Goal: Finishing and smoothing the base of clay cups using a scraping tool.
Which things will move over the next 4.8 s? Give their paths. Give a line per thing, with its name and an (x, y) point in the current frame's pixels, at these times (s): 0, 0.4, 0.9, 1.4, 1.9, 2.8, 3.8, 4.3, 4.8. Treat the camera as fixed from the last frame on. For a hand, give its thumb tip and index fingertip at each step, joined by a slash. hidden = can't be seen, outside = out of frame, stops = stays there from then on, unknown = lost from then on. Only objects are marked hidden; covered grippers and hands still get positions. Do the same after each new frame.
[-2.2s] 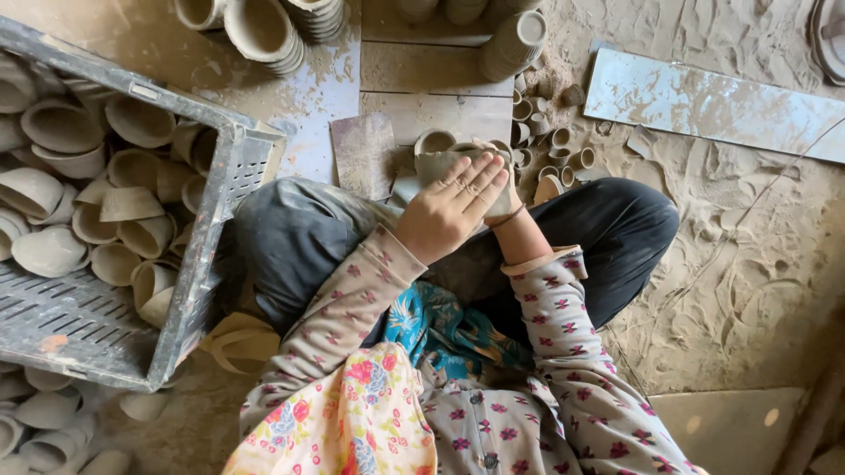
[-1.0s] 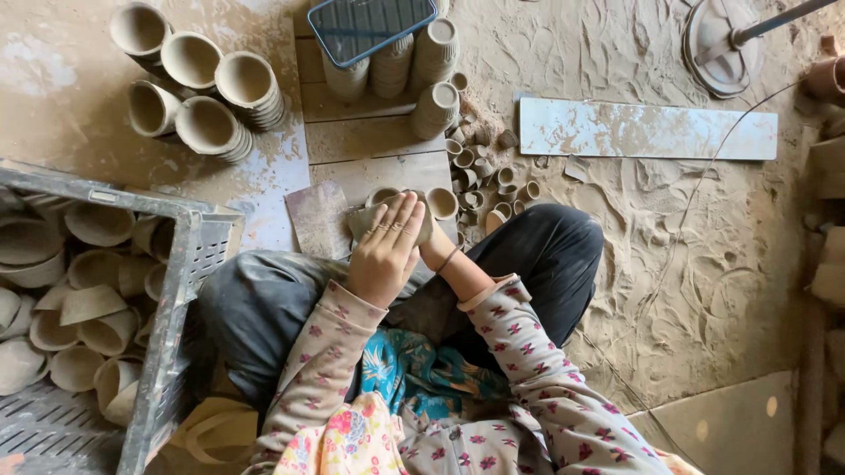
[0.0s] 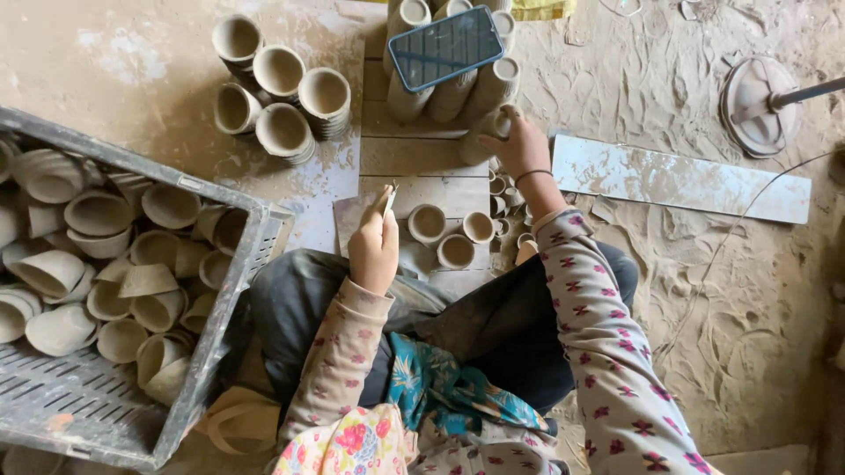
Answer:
pale sandpaper sheet: (388, 201) (384, 200) (368, 202) (369, 221) (374, 219) (368, 216) (376, 201) (379, 194) (356, 214)
ribbed clay cup: (426, 223) (426, 223) (425, 214) (435, 215) (457, 203) (513, 193) (255, 115) (265, 124) (265, 124)
ribbed clay cup: hidden hidden hidden hidden (420, 215) (420, 215) (420, 215) (420, 215) (436, 185)
left hand: (388, 211)/(388, 188) (384, 210)/(385, 188) (364, 207)/(376, 210) (354, 209)/(369, 203) (363, 211)/(376, 206) (357, 209)/(370, 201) (409, 227)/(398, 220) (379, 208)/(385, 212) (342, 210)/(353, 194)
right hand: (480, 139)/(505, 107) (469, 145)/(508, 101) (424, 235)/(412, 187) (431, 238)/(432, 185) (486, 182)/(431, 186) (541, 166)/(472, 161) (249, 142)/(258, 67) (429, 237)/(425, 175) (434, 184)/(424, 165)

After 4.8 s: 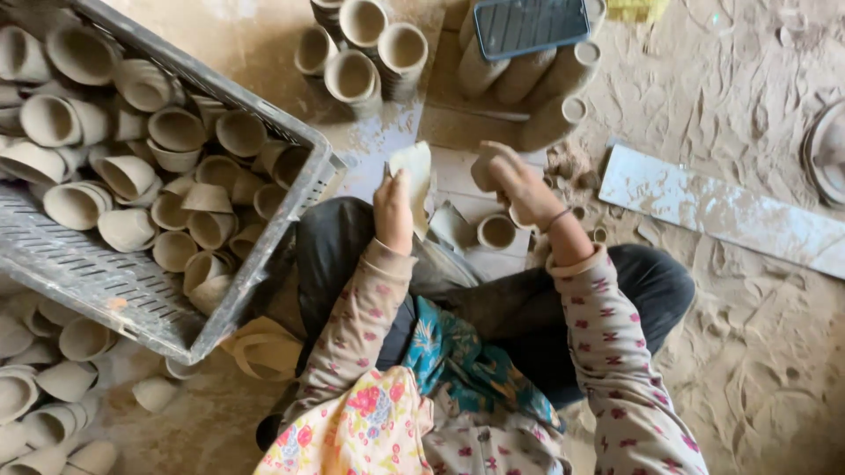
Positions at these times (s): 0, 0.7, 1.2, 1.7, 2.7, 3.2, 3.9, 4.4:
pale sandpaper sheet: (412, 178) (410, 185) (424, 169) (522, 197) (506, 216) (506, 233) (490, 212) (498, 220)
ribbed clay cup: (492, 166) (571, 203) (536, 187) hidden hidden hidden hidden hidden
left hand: (401, 171)/(412, 160) (389, 168)/(405, 158) (411, 169)/(413, 169) (487, 241)/(521, 215) (512, 261)/(528, 224) (511, 264)/(533, 235) (500, 223)/(496, 185) (502, 236)/(506, 198)
right hand: (492, 163)/(484, 146) (637, 185)/(546, 131) (584, 169)/(525, 165) (506, 209)/(488, 185) (484, 232)/(481, 198) (480, 233)/(468, 209) (473, 223)/(471, 199) (486, 219)/(482, 210)

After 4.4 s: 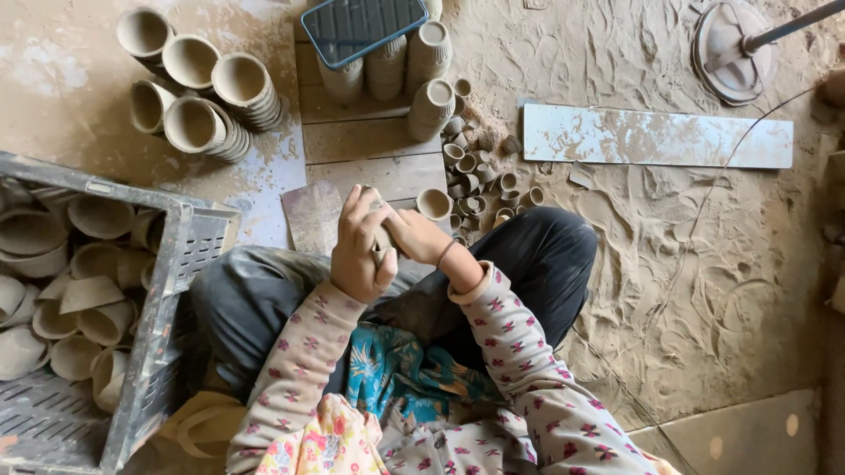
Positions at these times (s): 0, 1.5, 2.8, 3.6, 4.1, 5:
pale sandpaper sheet: (380, 231) (357, 224) (402, 220) (383, 238) (397, 239) (387, 229)
left hand: (390, 245)/(381, 206) (353, 236)/(353, 203) (407, 258)/(419, 227) (392, 243)/(392, 209) (403, 273)/(415, 247) (397, 235)/(392, 198)
right hand: (387, 225)/(382, 217) (372, 227)/(379, 240) (387, 246)/(371, 235) (378, 238)/(367, 218) (380, 249)/(366, 240) (390, 237)/(384, 234)

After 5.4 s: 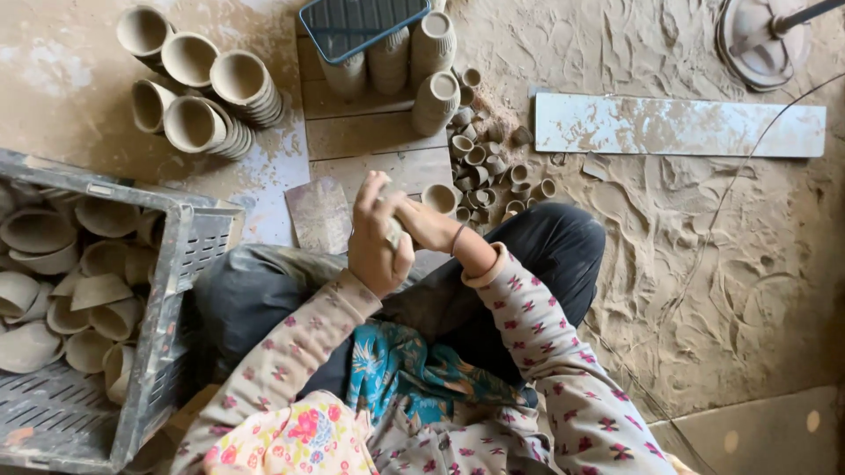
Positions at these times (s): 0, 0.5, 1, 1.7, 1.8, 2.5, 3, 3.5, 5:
pale sandpaper sheet: (391, 222) (367, 212) (369, 216) (364, 227) (358, 221) (362, 218) (378, 241) (394, 255) (375, 220)
left hand: (403, 231)/(396, 191) (372, 216)/(367, 190) (369, 222)/(369, 198) (372, 233)/(373, 204) (363, 228)/(368, 207) (362, 225)/(363, 199) (389, 246)/(388, 211) (400, 258)/(409, 230) (384, 227)/(372, 190)
right hand: (398, 224)/(389, 207) (392, 213)/(392, 223) (388, 224)/(393, 221) (381, 234)/(378, 230) (382, 221)/(387, 234) (381, 216)/(384, 225) (381, 242)/(373, 232) (385, 233)/(380, 234) (393, 204)/(384, 206)

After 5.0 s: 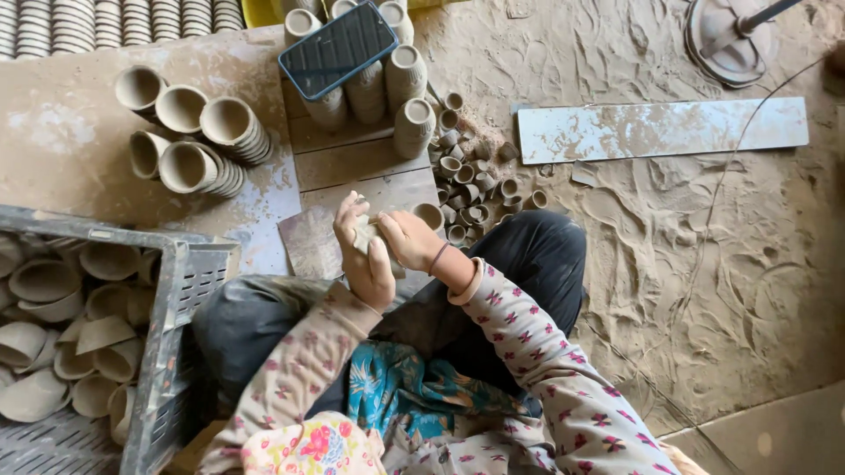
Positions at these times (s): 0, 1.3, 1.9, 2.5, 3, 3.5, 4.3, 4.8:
pale sandpaper sheet: (364, 232) (388, 261) (383, 244) (356, 228) (356, 234) (396, 247) (378, 238) (387, 242)
left hand: (373, 239)/(360, 205) (401, 266)/(399, 235) (389, 240)/(384, 204) (357, 227)/(353, 201) (362, 239)/(355, 207) (406, 277)/(417, 248) (386, 242)/(383, 205) (399, 260)/(399, 223)
right hand: (384, 219)/(376, 221) (379, 246)/(379, 245) (387, 234)/(380, 222) (379, 222)/(379, 230) (378, 239)/(382, 231) (389, 259)/(373, 253) (389, 244)/(382, 224) (389, 254)/(373, 239)

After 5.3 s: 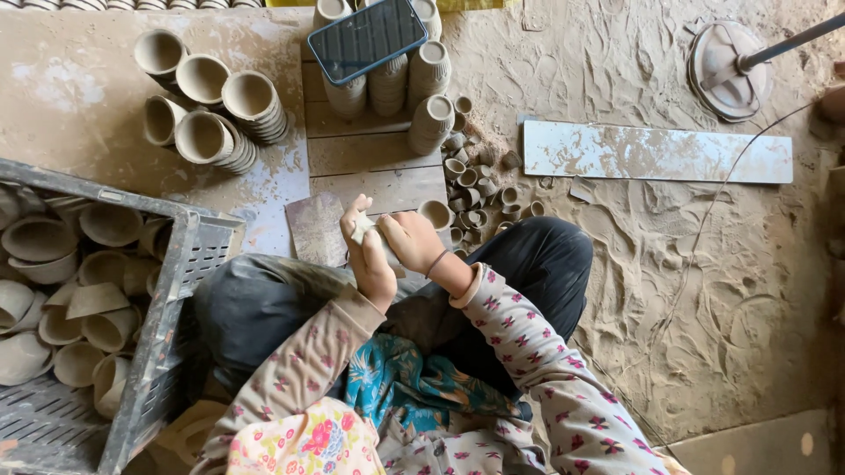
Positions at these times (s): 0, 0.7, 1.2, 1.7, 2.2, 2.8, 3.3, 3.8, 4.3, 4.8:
pale sandpaper sheet: (362, 228) (387, 250) (389, 252) (389, 251) (375, 238) (406, 243) (374, 224) (389, 237) (405, 257) (373, 212)
left hand: (368, 231)/(363, 202) (399, 257)/(396, 225) (399, 263)/(403, 236) (401, 265)/(404, 237) (386, 249)/(384, 217) (411, 260)/(425, 241) (379, 223)/(374, 192) (398, 245)/(399, 213) (411, 253)/(418, 222) (356, 191)/(373, 175)
right hand: (378, 237)/(383, 230) (385, 241)/(381, 241) (382, 248)/(375, 237) (381, 248)/(371, 237) (379, 245)/(378, 234) (391, 242)/(379, 236) (382, 230)/(382, 221) (386, 239)/(376, 229) (393, 245)/(386, 234) (401, 202)/(388, 200)

